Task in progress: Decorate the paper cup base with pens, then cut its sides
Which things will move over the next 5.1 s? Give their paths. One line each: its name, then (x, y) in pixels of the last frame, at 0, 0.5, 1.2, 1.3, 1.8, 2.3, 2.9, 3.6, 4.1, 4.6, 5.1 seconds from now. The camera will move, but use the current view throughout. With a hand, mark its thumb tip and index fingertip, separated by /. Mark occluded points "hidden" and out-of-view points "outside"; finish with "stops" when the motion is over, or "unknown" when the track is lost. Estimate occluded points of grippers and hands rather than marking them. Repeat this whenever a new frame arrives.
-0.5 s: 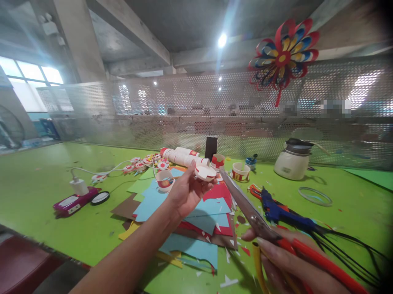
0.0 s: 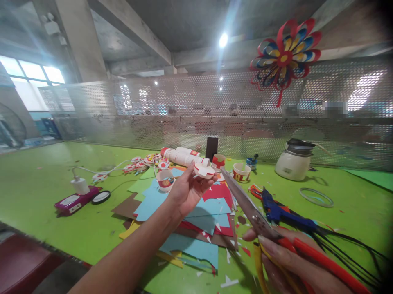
white paper cup base: (204, 170) (208, 174) (208, 184) (207, 186) (204, 188) (207, 188) (209, 189) (208, 186) (206, 185) (217, 189) (210, 174)
large scissors with red and yellow handles: (266, 230) (269, 227) (267, 220) (272, 217) (266, 220) (267, 222) (266, 222) (268, 224) (271, 229) (276, 219) (278, 230)
left hand: (196, 165)/(207, 167) (201, 164)/(210, 168) (203, 168)/(213, 176) (202, 168)/(212, 176) (202, 169)/(214, 182) (205, 169)/(216, 185) (205, 170)/(217, 187) (202, 169)/(215, 181) (201, 169)/(214, 178) (216, 187)/(222, 178) (213, 184)/(215, 163)
right hand: (257, 238)/(242, 244) (259, 238)/(249, 236) (273, 228)/(258, 206) (278, 224)/(260, 203) (281, 229)/(256, 206) (281, 229)/(256, 208) (276, 228)/(257, 209) (276, 226)/(256, 207) (260, 233)/(245, 213) (266, 222)/(255, 208) (267, 235)/(254, 220)

